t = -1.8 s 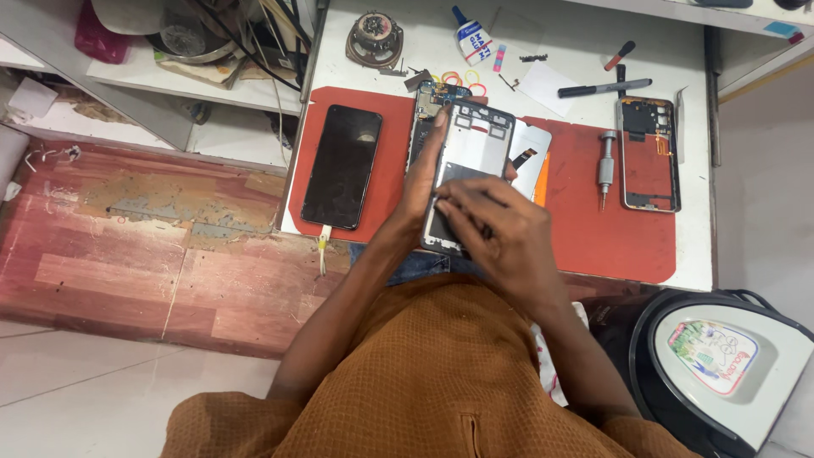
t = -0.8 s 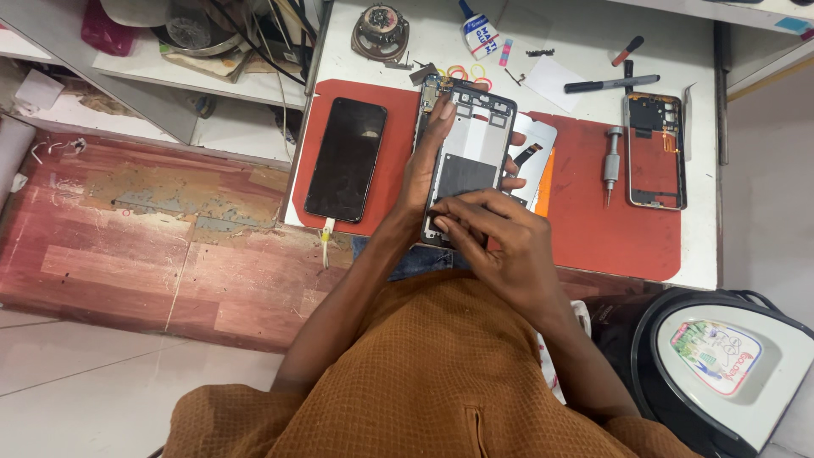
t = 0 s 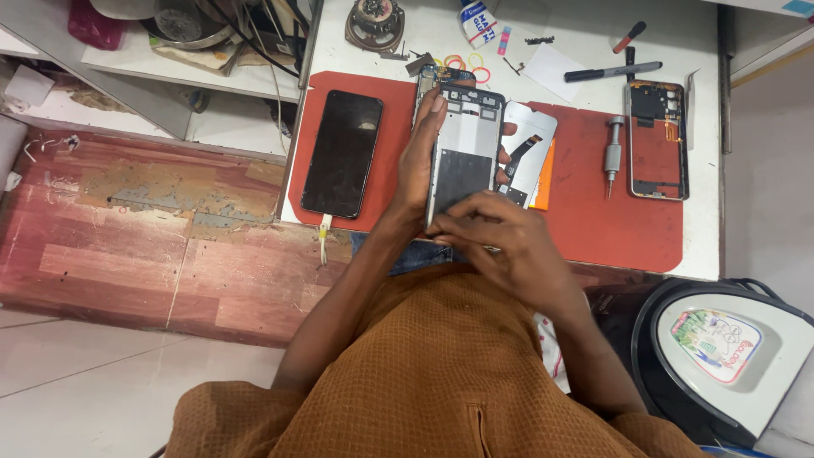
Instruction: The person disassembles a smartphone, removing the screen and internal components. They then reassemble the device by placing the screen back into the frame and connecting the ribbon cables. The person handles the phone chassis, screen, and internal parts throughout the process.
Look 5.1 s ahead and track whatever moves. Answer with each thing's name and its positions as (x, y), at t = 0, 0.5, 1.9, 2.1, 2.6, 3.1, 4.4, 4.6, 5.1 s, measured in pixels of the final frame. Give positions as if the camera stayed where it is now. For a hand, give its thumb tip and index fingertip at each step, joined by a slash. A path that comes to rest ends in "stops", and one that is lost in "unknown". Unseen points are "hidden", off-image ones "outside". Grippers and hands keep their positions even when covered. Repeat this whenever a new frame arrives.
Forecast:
silver and black phone chassis: (466, 159) (476, 177) (474, 174) (476, 173) (482, 168) (480, 167) (409, 147) (453, 168) (541, 251)
small dark pry blade: hidden (491, 89) (487, 96) (489, 96) (516, 114) (541, 131) (578, 181) (578, 181) hidden
left hand: (433, 102)/(471, 88) (446, 109)/(487, 92) (456, 115)/(481, 92) (458, 117)/(482, 91) (456, 113)/(488, 81) (450, 132)/(478, 86) (342, 118)/(372, 62) (391, 119)/(436, 77) (449, 146)/(572, 113)
right hand: (445, 242)/(434, 223) (493, 108)/(498, 88) (488, 100)/(498, 90) (492, 101)/(499, 94) (521, 102)/(529, 102) (557, 110)/(559, 111) (622, 158)/(626, 175) (589, 170)/(625, 140) (580, 174)/(588, 168)

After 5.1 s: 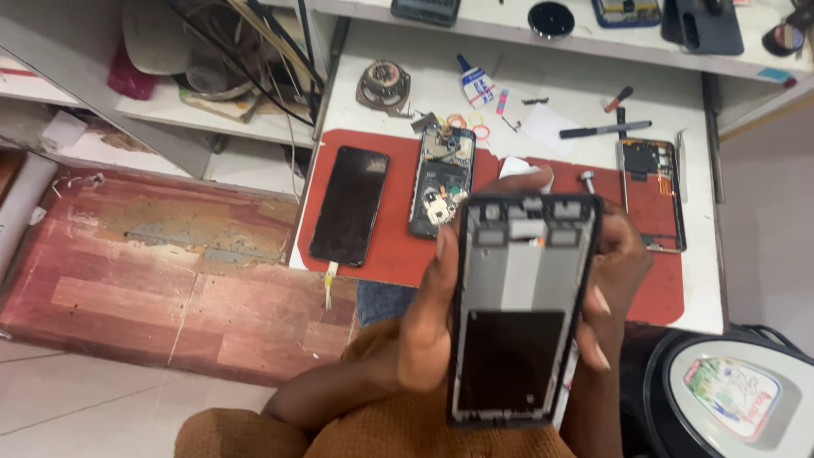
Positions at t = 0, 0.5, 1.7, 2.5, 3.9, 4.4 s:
silver and black phone chassis: (519, 309) (521, 318) (551, 186) (521, 172) (522, 174) (528, 173)
black smartphone with working screen: (350, 205) (350, 205) (350, 205) (356, 207) (358, 206) (372, 197)
left hand: (435, 220)/(546, 186) (452, 261)/(527, 178) (389, 209)/(345, 149) (355, 268)/(333, 150) (351, 249)/(337, 155) (385, 235)/(341, 156)
right hand: (569, 226)/(577, 220) (579, 218)/(590, 205) (528, 231)/(572, 179) (506, 225)/(545, 153) (505, 228)/(544, 155) (508, 226)/(552, 154)

